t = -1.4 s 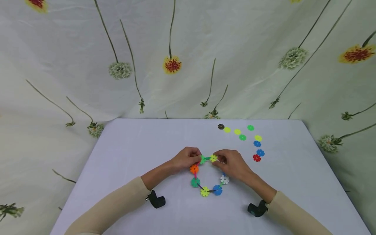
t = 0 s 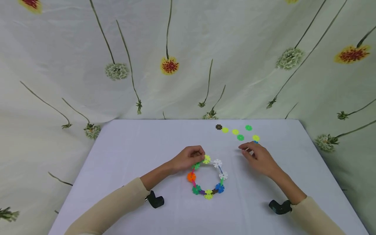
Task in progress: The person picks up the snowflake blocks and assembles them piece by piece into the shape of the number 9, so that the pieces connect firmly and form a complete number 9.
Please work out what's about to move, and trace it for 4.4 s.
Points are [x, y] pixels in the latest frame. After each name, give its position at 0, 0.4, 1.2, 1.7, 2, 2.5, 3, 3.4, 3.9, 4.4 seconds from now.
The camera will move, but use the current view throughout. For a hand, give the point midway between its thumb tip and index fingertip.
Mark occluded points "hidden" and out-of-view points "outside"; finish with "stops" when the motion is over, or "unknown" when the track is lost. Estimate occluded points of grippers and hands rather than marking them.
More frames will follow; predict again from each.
multicolored snowflake block ring: [208, 178] [208, 177] [208, 178] [210, 179] [209, 182] [208, 185] [213, 189] [213, 187] [209, 186] [210, 184]
red snowflake block: [255, 158] [255, 157] [245, 153] [221, 154] [215, 158] [213, 162] [213, 164] [214, 163] [209, 162] [210, 160]
left hand: [197, 158] [197, 157] [199, 157] [200, 158] [200, 160] [200, 162] [201, 166] [201, 165] [198, 164] [198, 162]
right hand: [233, 150] [247, 157] [238, 152] [215, 153] [209, 159] [207, 164] [208, 164] [220, 157] [250, 151] [251, 150]

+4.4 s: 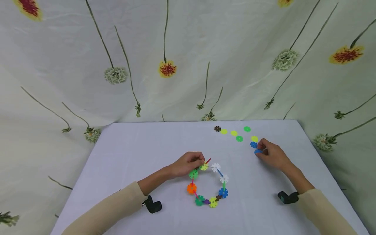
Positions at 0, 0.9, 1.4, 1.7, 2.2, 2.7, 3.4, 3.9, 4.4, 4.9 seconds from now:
blue snowflake block: [258, 151] [230, 155] [217, 160] [215, 162] [214, 160] [212, 160] [212, 162] stops
right hand: [249, 151] [222, 152] [209, 156] [206, 158] [206, 157] [219, 151] [231, 139] [232, 138] [230, 138] [227, 142]

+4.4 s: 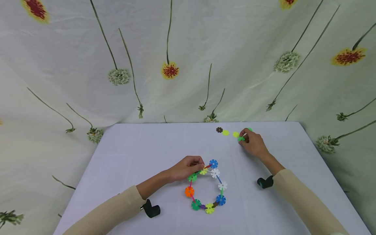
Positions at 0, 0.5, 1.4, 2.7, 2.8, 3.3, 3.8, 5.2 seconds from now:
green snowflake block: [241, 139] [236, 144] [223, 159] [219, 163] [219, 164] [220, 165] [218, 161] [213, 165]
right hand: [232, 139] [228, 143] [216, 159] [212, 163] [212, 163] [212, 164] [210, 161] [207, 165]

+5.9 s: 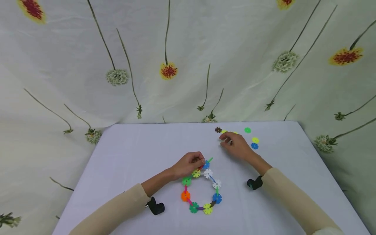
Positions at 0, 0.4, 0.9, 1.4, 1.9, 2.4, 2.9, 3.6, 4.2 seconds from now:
brown snowflake block: [218, 130] [219, 130] [217, 131] [216, 139] [216, 149] [215, 155] [215, 154] [214, 157] [211, 156]
left hand: [198, 163] [197, 163] [197, 163] [197, 164] [197, 162] [197, 162] [198, 162] [199, 162] [202, 155]
right hand: [213, 141] [211, 129] [208, 130] [209, 137] [209, 147] [208, 152] stops

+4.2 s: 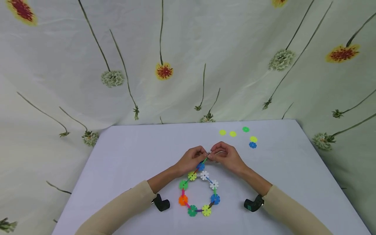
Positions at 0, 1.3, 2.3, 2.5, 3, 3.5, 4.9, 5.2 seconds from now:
blue snowflake block: [253, 145] [253, 144] [234, 145] [225, 146] [210, 151] stops
right hand: [204, 153] [245, 144] [228, 143] [219, 144] [204, 148] [205, 150] [226, 134] [226, 134]

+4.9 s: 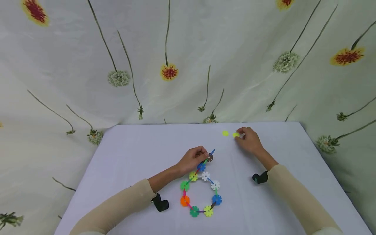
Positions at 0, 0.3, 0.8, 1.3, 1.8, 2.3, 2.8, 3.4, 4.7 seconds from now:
yellow snowflake block: [236, 135] [236, 135] [241, 135] [246, 136] [247, 135] [226, 142] [216, 149] [215, 151] [209, 149]
right hand: [229, 135] [229, 135] [232, 130] [240, 129] [240, 135] [219, 139] [209, 145] [208, 148] [242, 129]

